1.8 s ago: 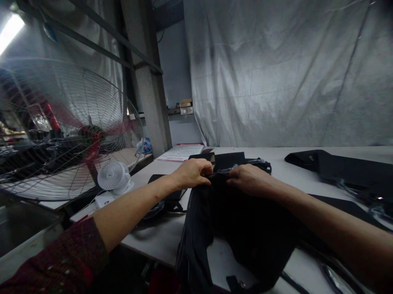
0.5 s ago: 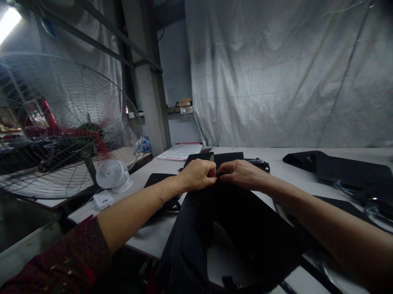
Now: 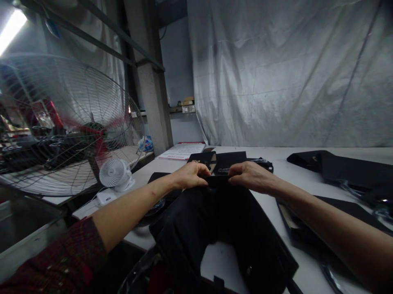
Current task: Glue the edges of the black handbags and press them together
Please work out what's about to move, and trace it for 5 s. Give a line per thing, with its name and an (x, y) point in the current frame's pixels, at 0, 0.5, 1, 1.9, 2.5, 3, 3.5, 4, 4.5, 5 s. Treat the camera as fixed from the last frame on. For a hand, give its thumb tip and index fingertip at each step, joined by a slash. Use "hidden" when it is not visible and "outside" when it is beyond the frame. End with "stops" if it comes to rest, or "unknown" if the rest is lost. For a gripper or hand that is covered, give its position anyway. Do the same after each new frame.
black handbag with gold clasp: (224, 225) (226, 228) (225, 230) (248, 209) (215, 205) (228, 231) (228, 237) stops
left hand: (207, 186)/(211, 181) (214, 183)/(214, 181) (223, 182)/(221, 182) (191, 181)/(197, 177) (184, 172)/(187, 167) (205, 201)/(205, 194) (210, 198)/(210, 192) (209, 194)/(212, 193) (209, 193)/(213, 196) (214, 191)/(218, 189)

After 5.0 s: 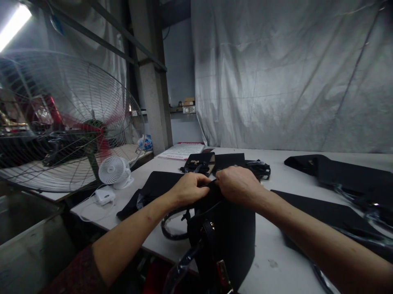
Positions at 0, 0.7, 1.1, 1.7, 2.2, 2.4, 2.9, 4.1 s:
black handbag with gold clasp: (223, 235) (228, 232) (228, 231) (230, 227) (231, 223) (231, 225) (228, 223) (220, 214)
left hand: (212, 190)/(217, 189) (214, 187)/(219, 187) (214, 188)/(219, 189) (230, 181)/(229, 183) (231, 182)/(235, 183) (231, 182)/(235, 184) (232, 186)/(232, 182) (211, 166)/(211, 167)
right hand: (219, 182)/(222, 185) (238, 179)/(234, 173) (236, 178)/(230, 174) (249, 176)/(242, 176) (248, 175)/(242, 174) (247, 175)/(242, 174) (245, 175)/(240, 177) (256, 174)/(258, 171)

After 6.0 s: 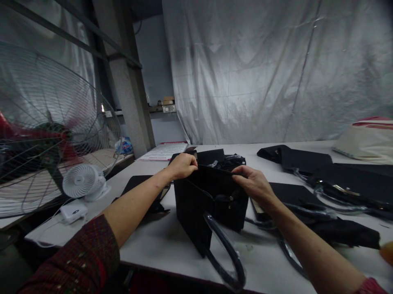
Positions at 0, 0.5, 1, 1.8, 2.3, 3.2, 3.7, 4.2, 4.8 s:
left hand: (196, 168)/(197, 169) (196, 168)/(197, 170) (196, 168)/(196, 169) (186, 178)/(188, 168) (186, 172)/(189, 171) (188, 174)/(191, 173) (189, 175)/(189, 174) (190, 171)/(187, 173) (189, 170)/(186, 173)
right hand: (234, 176)/(233, 176) (224, 170)/(223, 173) (209, 168)/(207, 170) (209, 173)/(207, 175) stops

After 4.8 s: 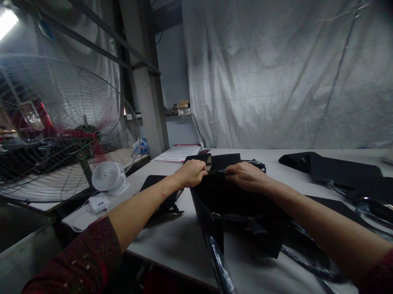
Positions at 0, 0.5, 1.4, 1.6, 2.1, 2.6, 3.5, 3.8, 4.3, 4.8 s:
black handbag with gold clasp: (236, 212) (236, 213) (232, 221) stops
left hand: (206, 173)/(203, 175) (207, 173)/(204, 175) (206, 174)/(203, 176) (204, 182)/(198, 171) (200, 178)/(200, 175) (199, 177)/(200, 177) (200, 177)/(201, 177) stops
right hand: (228, 178)/(228, 181) (219, 177)/(215, 173) (210, 176)/(209, 179) (211, 176)/(210, 178) (210, 175)/(211, 178) (211, 176)/(210, 178) (214, 175)/(210, 176) (214, 174)/(211, 174) (214, 175)/(209, 171) (209, 176)/(208, 177)

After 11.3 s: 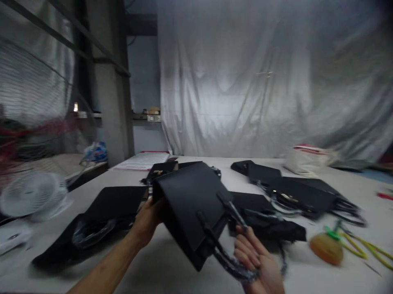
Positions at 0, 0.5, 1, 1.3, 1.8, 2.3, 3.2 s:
black handbag with gold clasp: (193, 211) (190, 214) (293, 160) (291, 171) stops
black handbag with tan unglued edges: (261, 216) (261, 216) (261, 216) (261, 216) (261, 216) (261, 216) (215, 216)
right hand: (252, 234)/(249, 233) (252, 204)/(241, 210) (265, 151)/(266, 152) (270, 224)/(267, 220) unknown

